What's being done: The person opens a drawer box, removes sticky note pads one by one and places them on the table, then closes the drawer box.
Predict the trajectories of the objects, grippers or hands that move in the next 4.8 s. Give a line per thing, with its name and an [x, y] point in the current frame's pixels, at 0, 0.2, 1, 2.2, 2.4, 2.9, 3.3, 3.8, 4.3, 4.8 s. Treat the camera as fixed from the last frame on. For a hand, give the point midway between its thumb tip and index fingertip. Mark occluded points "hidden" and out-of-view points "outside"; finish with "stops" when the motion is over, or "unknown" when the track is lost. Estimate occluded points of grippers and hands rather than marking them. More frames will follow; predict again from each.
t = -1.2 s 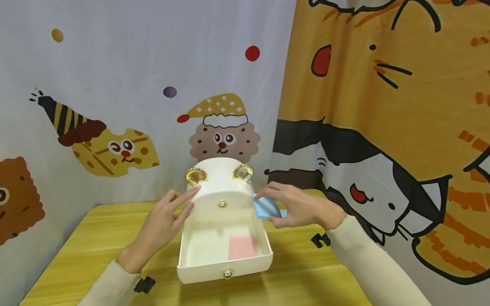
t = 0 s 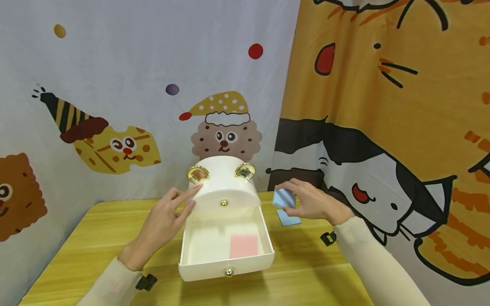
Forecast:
blue sticky note pad: [284, 199] [287, 198] [295, 198] [302, 200] [303, 202] [305, 206] [306, 208] stops
right hand: [282, 200] [284, 200] [293, 198] [300, 200] [301, 201] [304, 206] [305, 208] stops

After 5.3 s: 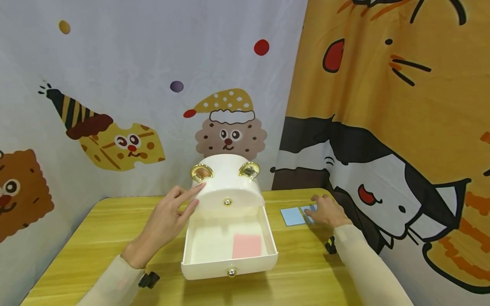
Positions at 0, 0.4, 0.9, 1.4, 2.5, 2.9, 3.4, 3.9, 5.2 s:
right hand: [311, 206] [309, 202] [304, 196] [298, 192] [279, 195] [267, 202] [252, 208] [240, 222] [235, 248]

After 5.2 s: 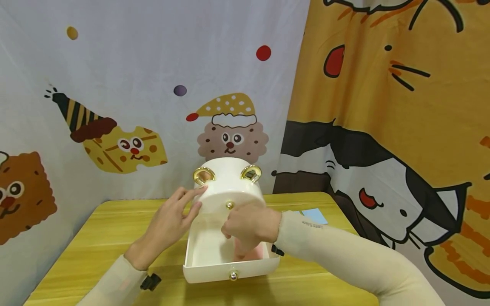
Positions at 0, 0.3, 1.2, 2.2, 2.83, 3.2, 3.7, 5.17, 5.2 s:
pink sticky note pad: [249, 250] [249, 250] [243, 249] [240, 247] [234, 245] [232, 243] [231, 242] [236, 234] [237, 234]
right hand: [237, 250] [242, 246] [237, 246] [238, 246] [231, 247] [229, 247] [228, 246] [232, 240] [233, 239]

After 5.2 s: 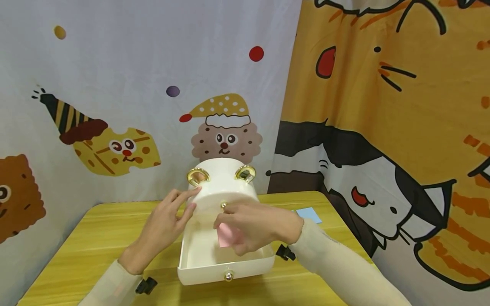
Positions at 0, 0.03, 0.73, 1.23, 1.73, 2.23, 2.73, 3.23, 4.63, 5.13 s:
pink sticky note pad: [230, 235] [231, 235] [242, 230] [246, 228] [251, 226] [255, 223] [261, 222] [268, 222] [275, 222] [278, 223]
right hand: [227, 240] [228, 240] [237, 236] [242, 233] [246, 231] [251, 228] [256, 226] [263, 224] [272, 225] [274, 225]

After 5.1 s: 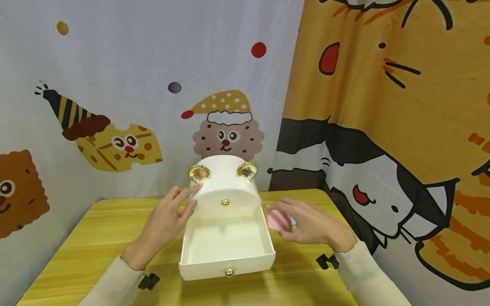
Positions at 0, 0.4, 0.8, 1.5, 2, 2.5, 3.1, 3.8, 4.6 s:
pink sticky note pad: [279, 220] [282, 222] [284, 223] [287, 223] [288, 223] [291, 222] [294, 222] stops
right hand: [275, 223] [277, 224] [278, 226] [283, 227] [287, 225] [289, 223] [291, 224] stops

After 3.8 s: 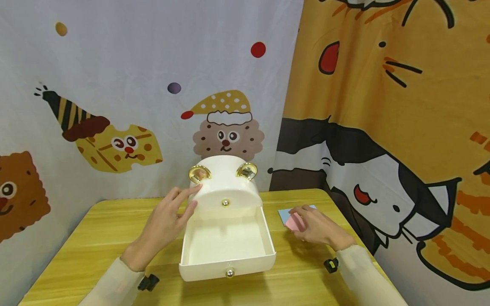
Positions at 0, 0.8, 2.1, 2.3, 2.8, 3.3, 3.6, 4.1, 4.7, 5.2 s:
pink sticky note pad: [296, 224] [297, 226] [295, 233] [295, 233] [295, 235] [296, 236] stops
right hand: [294, 225] [293, 227] [294, 235] [294, 235] [294, 235] [295, 231] [294, 227] [295, 225] [291, 221] [290, 218]

